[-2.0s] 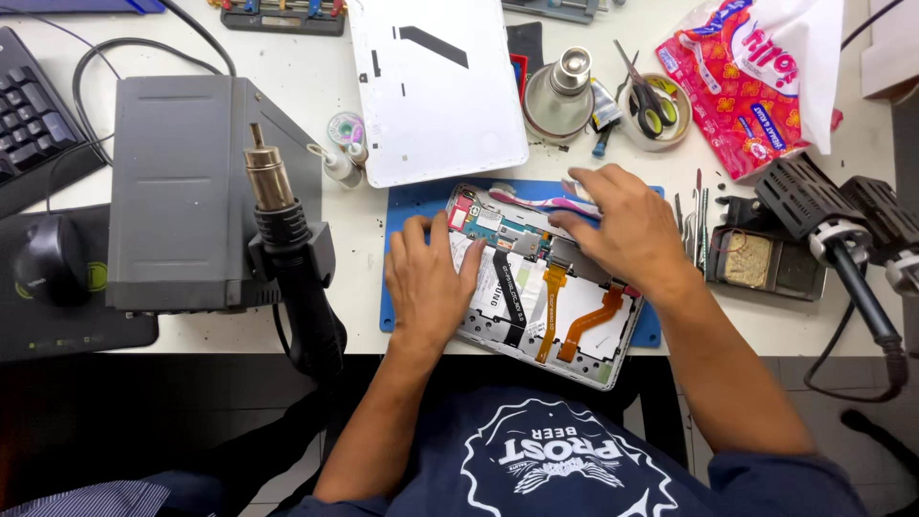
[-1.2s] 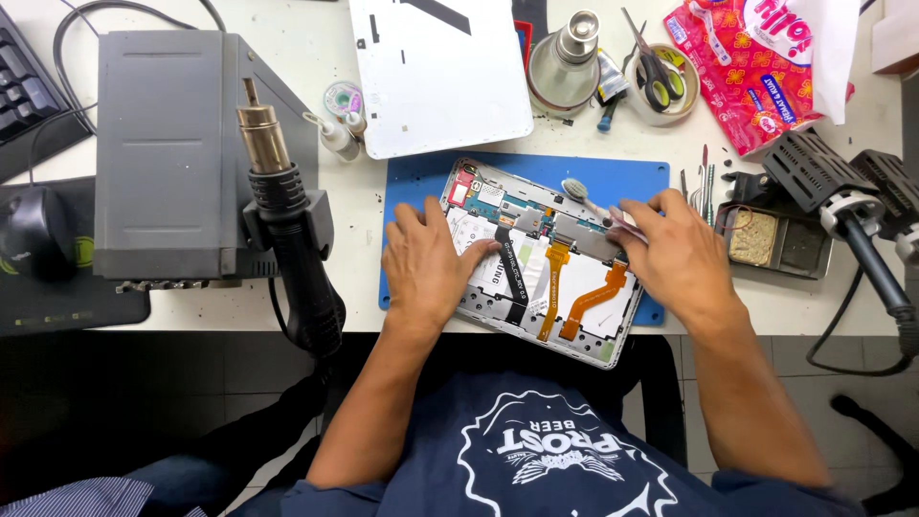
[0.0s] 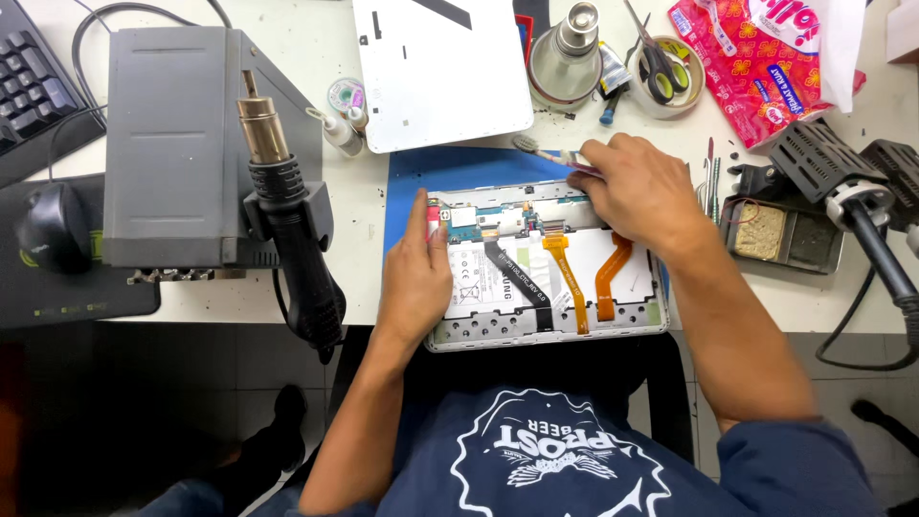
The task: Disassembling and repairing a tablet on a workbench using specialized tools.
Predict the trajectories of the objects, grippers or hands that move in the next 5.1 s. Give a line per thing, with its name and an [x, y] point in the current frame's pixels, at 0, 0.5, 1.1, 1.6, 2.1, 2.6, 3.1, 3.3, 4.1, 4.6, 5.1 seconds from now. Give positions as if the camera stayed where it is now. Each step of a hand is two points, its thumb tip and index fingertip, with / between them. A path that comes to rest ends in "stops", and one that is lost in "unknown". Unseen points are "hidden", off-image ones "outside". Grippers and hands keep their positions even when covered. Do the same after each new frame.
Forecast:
opened tablet: [543, 266] [527, 268] stops
pink and white toothbrush: [569, 162] [556, 170] [581, 166] [650, 187] [654, 192] stops
green-handled curved tweezers: [715, 191] [715, 191] [715, 191] [715, 191] [715, 191] [715, 191] [747, 233] [683, 252] [676, 237] [609, 243] [613, 243]
left hand: [440, 225]/[419, 188] [440, 234]/[412, 202] [471, 212]/[437, 180] [523, 217]/[495, 183] [546, 224]/[524, 188] [654, 271]/[669, 235] [663, 270]/[683, 241] [688, 244]/[689, 207] [491, 216]/[487, 190] [513, 249]/[511, 223] [511, 249]/[510, 229]
right hand: [581, 177]/[593, 174] [564, 187]/[582, 184] [583, 182]/[590, 176] [646, 200]/[662, 193] [649, 208]/[669, 198] [699, 267]/[713, 255] [745, 270]/[751, 250] [708, 269]/[719, 246] [623, 228]/[635, 226] [579, 232]/[578, 225] [580, 233]/[576, 226]

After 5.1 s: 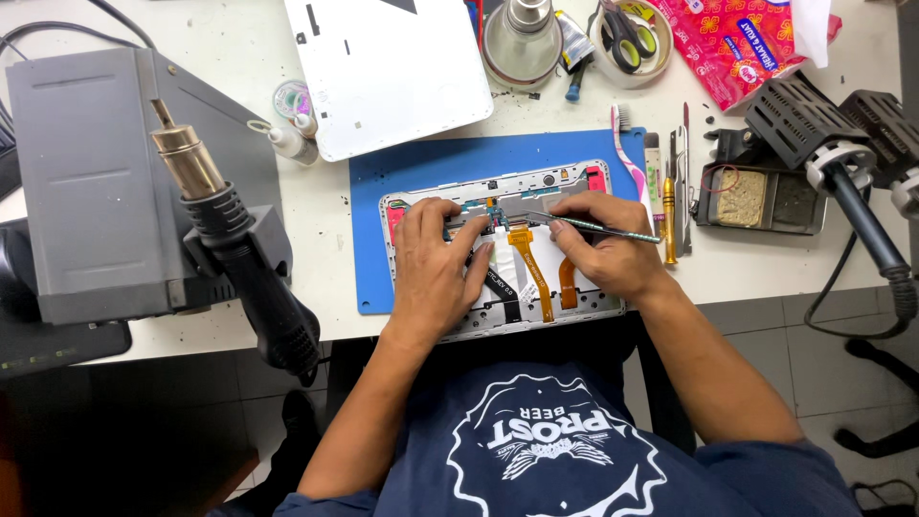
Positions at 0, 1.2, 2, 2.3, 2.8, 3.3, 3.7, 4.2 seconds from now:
green-handled curved tweezers: [589, 227] [587, 191] [581, 192] [580, 187] [582, 186] [604, 199] [595, 221] [584, 245]
right hand: [554, 221]/[549, 214] [558, 200]/[550, 206] [548, 204]/[541, 207] [551, 197]/[542, 204] [553, 200]/[545, 207] [564, 210]/[558, 200] [555, 222]/[552, 210] [546, 235]/[543, 233]

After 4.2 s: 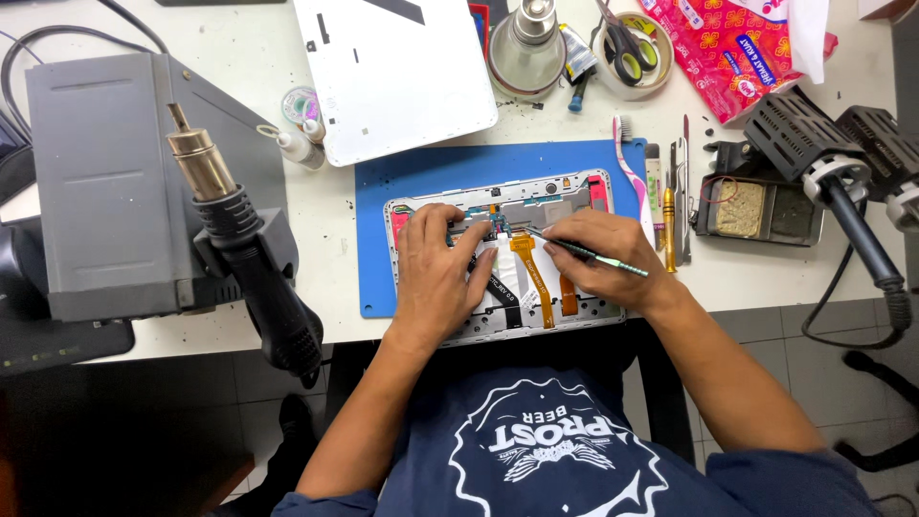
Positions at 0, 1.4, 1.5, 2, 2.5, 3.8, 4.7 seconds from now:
green-handled curved tweezers: [586, 253] [615, 222] [614, 221] [615, 221] [612, 222] [596, 231] [655, 209]
left hand: [490, 247]/[486, 227] [517, 234]/[517, 232] [518, 231]/[516, 230] [505, 236]/[509, 225] [526, 266]/[523, 242] [456, 242]/[455, 237] [551, 231]/[542, 227]
right hand: [548, 242]/[545, 240] [571, 214]/[569, 200] [570, 216]/[568, 201] [572, 214]/[571, 200] [570, 214]/[570, 202] [548, 223]/[547, 211] [628, 191]/[624, 180]

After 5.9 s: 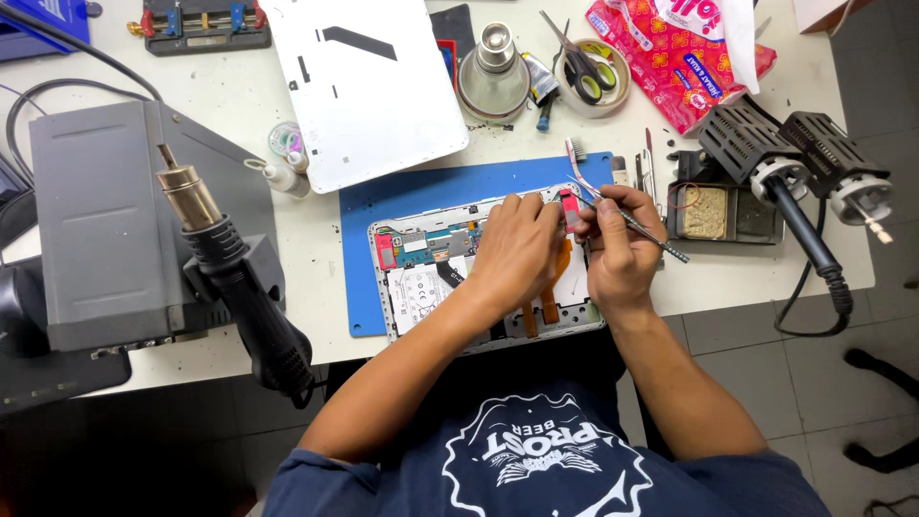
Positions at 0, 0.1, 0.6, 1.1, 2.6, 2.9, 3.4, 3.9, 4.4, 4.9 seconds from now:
green-handled curved tweezers: [632, 224] [631, 225] [626, 226] [611, 228] [604, 233] [603, 233] [616, 231] [636, 227] [600, 230] [627, 224]
left hand: [559, 238]/[547, 227] [556, 251]/[552, 237] [575, 302]/[573, 266] [547, 310]/[537, 275] [493, 308]/[465, 283] [518, 300]/[502, 267] [551, 322]/[535, 280] [545, 314]/[532, 233] [502, 277]/[497, 246] [590, 284]/[591, 245]
right hand: [606, 201]/[605, 190] [607, 201]/[606, 190] [602, 204]/[599, 193] [580, 212]/[576, 203] [570, 218]/[566, 208] [574, 221]/[570, 211] [579, 217]/[575, 208] [612, 208]/[608, 197] [574, 215]/[570, 201] [641, 228]/[605, 197]

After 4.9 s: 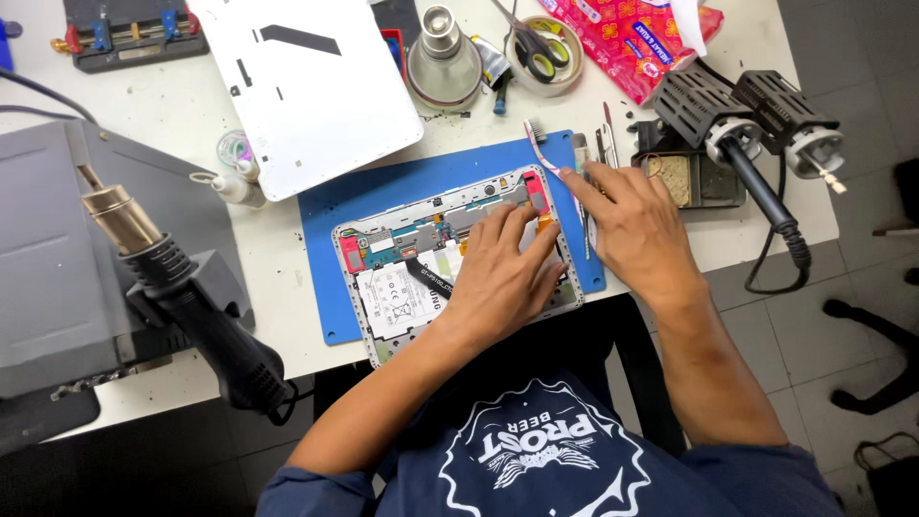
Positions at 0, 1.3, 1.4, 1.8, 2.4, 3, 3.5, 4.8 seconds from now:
gold precision screwdriver: hidden [603, 194] [603, 199] [596, 194] [624, 199] [636, 211] [639, 206] [521, 206]
small metal bracket: hidden hidden hidden hidden hidden [610, 183] [600, 194] [493, 226]
left hand: [561, 265]/[558, 226] [573, 188]/[585, 157] [602, 166]/[586, 129] [597, 151]/[582, 119] [592, 143]/[582, 122] [600, 172]/[608, 140] [587, 183]/[599, 119] [489, 201]/[487, 205]
right hand: [606, 204]/[567, 177] [608, 216]/[616, 163] [609, 217]/[618, 170] [594, 208]/[593, 179] [617, 197]/[609, 187] [640, 194]/[630, 183] [605, 195]/[605, 201] [509, 211]/[505, 183]

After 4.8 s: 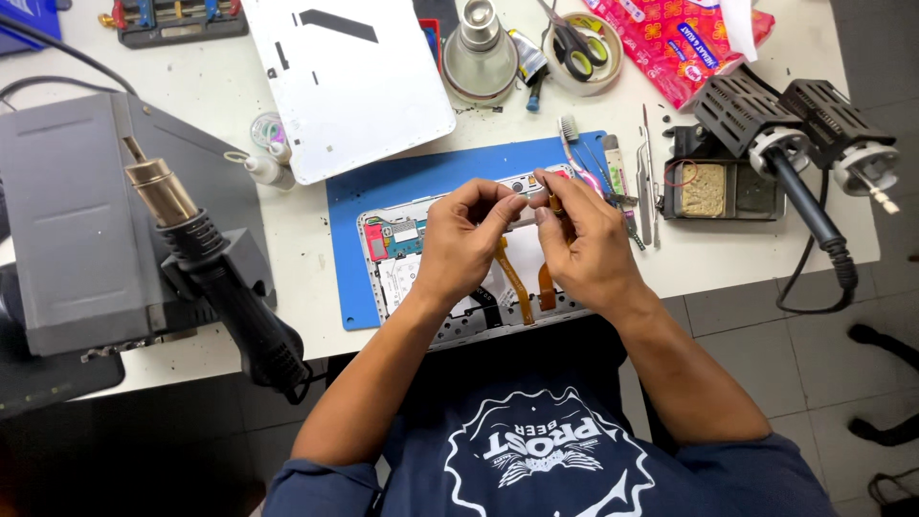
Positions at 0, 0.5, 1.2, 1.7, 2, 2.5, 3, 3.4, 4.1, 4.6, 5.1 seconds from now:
gold precision screwdriver: [554, 203] [525, 221] [538, 211] [537, 206] [536, 208] [538, 205] [524, 213] [510, 214] [524, 222] stops
small metal bracket: [523, 221] [509, 224] [490, 227] stops
left hand: [521, 196]/[518, 199] [517, 193]/[513, 204] [479, 214]/[472, 206] [483, 216]/[476, 207] [482, 217]/[477, 207] [483, 218]/[478, 208] [485, 220]/[479, 209] [481, 220]/[480, 210] [511, 232]/[504, 214] [461, 235]/[456, 209] [457, 234]/[452, 214]
right hand: [541, 207]/[539, 178] [519, 227]/[505, 195] [535, 207]/[539, 195] [539, 196]/[544, 188] [537, 201]/[548, 190] [537, 198]/[547, 189] [496, 220]/[522, 211] [496, 222]/[496, 202] [510, 212]/[494, 200] [527, 205]/[520, 185] [516, 213]/[506, 195]

